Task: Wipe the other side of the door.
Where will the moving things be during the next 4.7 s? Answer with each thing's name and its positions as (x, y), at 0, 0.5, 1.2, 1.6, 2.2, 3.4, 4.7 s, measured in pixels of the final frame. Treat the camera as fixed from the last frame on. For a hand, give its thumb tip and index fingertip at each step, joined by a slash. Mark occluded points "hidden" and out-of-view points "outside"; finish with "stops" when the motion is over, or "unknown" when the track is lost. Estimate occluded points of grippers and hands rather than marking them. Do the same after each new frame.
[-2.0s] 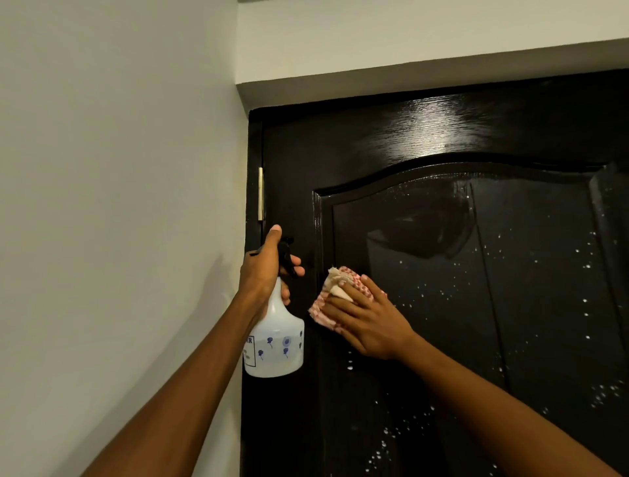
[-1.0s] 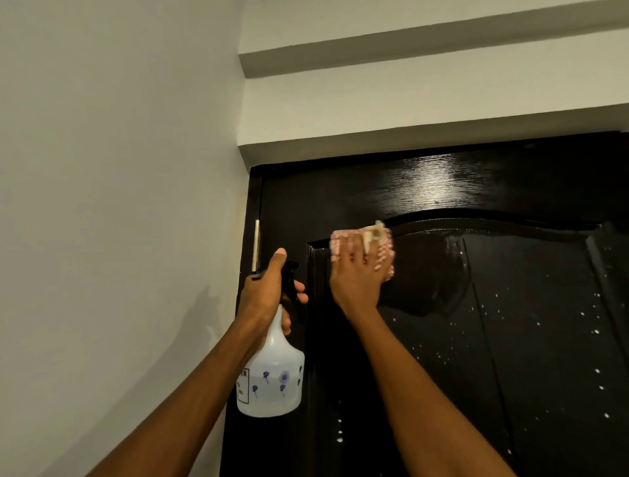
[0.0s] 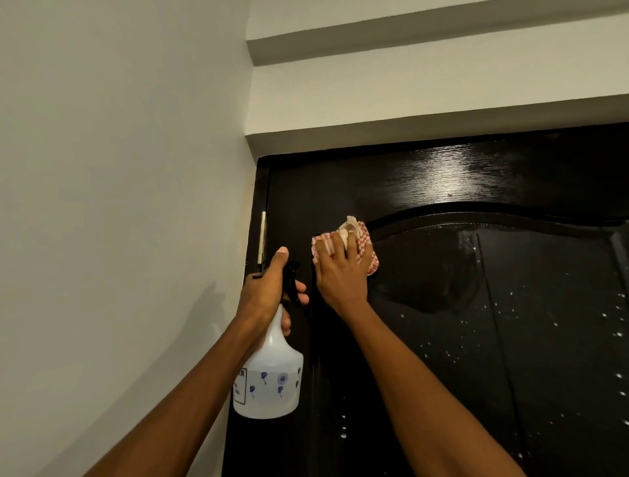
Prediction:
white spray bottle with blue flowers: (270, 359) (283, 362) (400, 374) (537, 405) (616, 431) (543, 441) (541, 450)
red-and-white checked cloth: (345, 248) (463, 227) (458, 223) outside outside outside (586, 252)
left hand: (281, 249)/(302, 290) (289, 255)/(310, 296) (391, 256)/(412, 298) (517, 275)/(539, 323) (585, 292)/(607, 345) (506, 301)/(530, 348) (504, 295)/(522, 343)
right hand: (320, 265)/(324, 246) (439, 228)/(443, 214) (436, 238)/(439, 216) outside outside (603, 331)/(618, 300) (552, 261)/(564, 233)

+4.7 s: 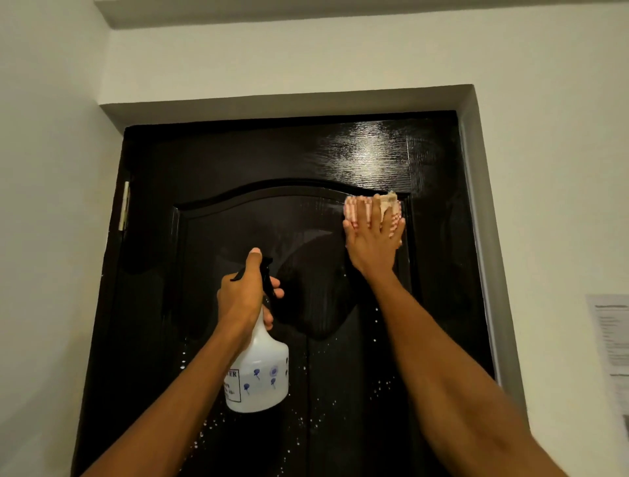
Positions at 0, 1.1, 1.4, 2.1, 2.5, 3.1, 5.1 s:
white spray bottle with blue flowers: (258, 354) (285, 360) (333, 361) (366, 359) (363, 324) (378, 304) outside
red-and-white checked cloth: (374, 217) (375, 292) (422, 241) (427, 281) (436, 200) (450, 183) outside
left hand: (256, 250)/(276, 285) (292, 256)/(310, 294) (339, 257)/(356, 297) (371, 254)/(388, 295) (369, 226)/(384, 265) (386, 208)/(400, 248) (380, 398)/(398, 446)
right hand: (348, 225)/(363, 202) (369, 320)/(363, 293) (404, 254)/(409, 228) (412, 300)/(413, 275) (413, 206)/(430, 187) (430, 185)/(446, 164) outside

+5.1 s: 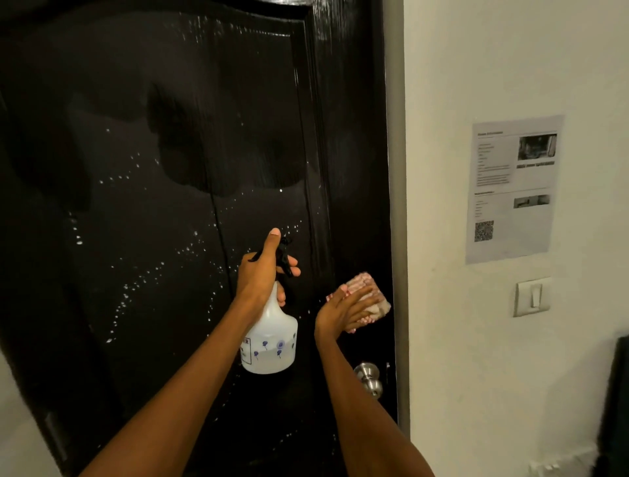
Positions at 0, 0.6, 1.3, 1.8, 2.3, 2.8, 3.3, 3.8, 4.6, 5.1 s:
white spray bottle with blue flowers: (270, 325) (244, 258) (257, 282) (233, 282) (197, 304) (152, 316) (99, 313) (59, 321) (9, 316) outside
red-and-white checked cloth: (361, 300) (327, 143) (336, 194) (314, 211) (299, 212) (268, 219) (238, 228) (188, 238) (121, 163) (102, 271)
left hand: (274, 230)/(294, 265) (239, 161)/(264, 200) (252, 188)/(275, 225) (213, 191)/(243, 228) (177, 215)/(206, 248) (122, 226)/(156, 258) (74, 223)/(111, 253) (39, 232)/(75, 261) outside/(30, 251) outside/(14, 246)
right hand: (341, 287)/(363, 289) (305, 157)/(316, 126) (316, 205)/(324, 178) (297, 227)/(302, 202) (279, 228)/(284, 202) (248, 237)/(251, 212) (216, 243)/(224, 219) (168, 257)/(172, 230) (111, 193)/(108, 159) (94, 301)/(72, 281)

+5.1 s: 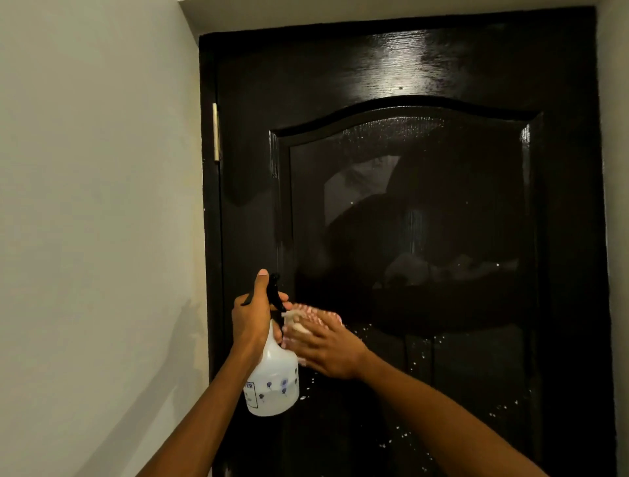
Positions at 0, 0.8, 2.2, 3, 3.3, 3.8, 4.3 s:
white spray bottle with blue flowers: (271, 363) (276, 307) (346, 391) (407, 454) (448, 454) outside outside
red-and-white checked cloth: (312, 329) (437, 199) (375, 302) (523, 373) (528, 344) (528, 389) (527, 434)
left hand: (262, 272)/(285, 300) (274, 213)/(294, 247) (333, 289)/(351, 319) (388, 347)/(405, 377) (433, 359)/(449, 391) (452, 438)/outside (427, 415)/(437, 442)
right hand: (303, 359)/(286, 336) (414, 195)/(437, 183) (369, 331)/(357, 305) (500, 367)/(520, 355) (507, 346)/(528, 327) unknown

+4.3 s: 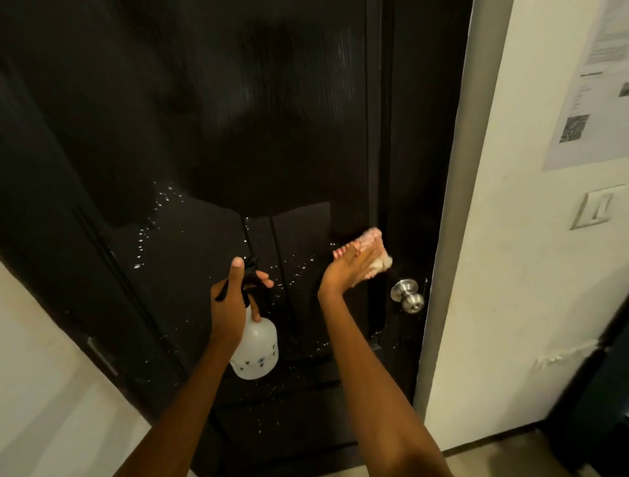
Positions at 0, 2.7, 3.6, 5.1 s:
white spray bottle with blue flowers: (254, 331) (114, 339) (57, 349) outside
red-and-white checked cloth: (364, 255) (230, 227) (151, 231) (112, 170)
left hand: (238, 262)/(264, 280) (82, 275)/(129, 284) (17, 282)/(69, 286) outside
right hand: (357, 246)/(378, 243) (202, 232)/(236, 213) (146, 259)/(130, 231) (101, 202)/(87, 163)

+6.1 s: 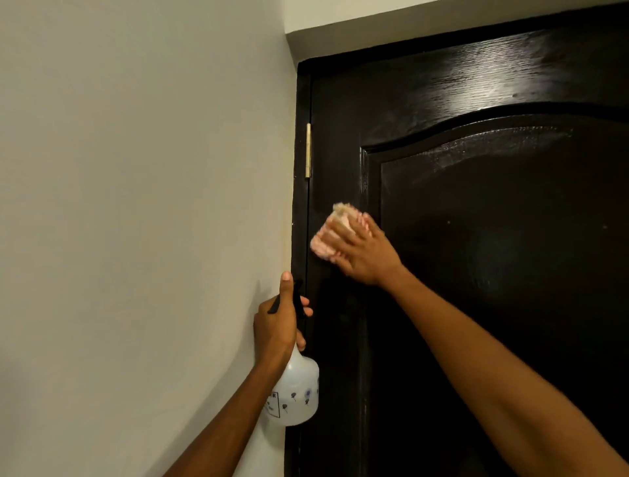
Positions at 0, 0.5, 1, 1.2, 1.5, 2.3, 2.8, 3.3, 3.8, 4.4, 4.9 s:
white spray bottle with blue flowers: (292, 370) (294, 367) (304, 393) (303, 409) (301, 394) (291, 376) outside outside outside outside outside
red-and-white checked cloth: (340, 232) (321, 302) (367, 214) (366, 300) (366, 331) (317, 267) (356, 301) outside (370, 326) (377, 381) (375, 375)
left hand: (282, 274)/(307, 304) (283, 274)/(306, 301) (296, 300)/(317, 328) (296, 315)/(316, 342) (299, 299)/(316, 326) (282, 285)/(303, 309) (297, 407)/(316, 425) (284, 475)/outside (298, 446)/(316, 463) (321, 413)/(338, 439) (320, 373)/(342, 400)
right hand: (336, 257)/(327, 232) (318, 332)/(301, 309) (352, 235)/(360, 208) (353, 325)/(362, 296) (355, 354)/(355, 323) (311, 297)/(298, 273) (355, 328)/(344, 300) outside (368, 356)/(361, 324) (391, 421)/(365, 388) (384, 419)/(362, 381)

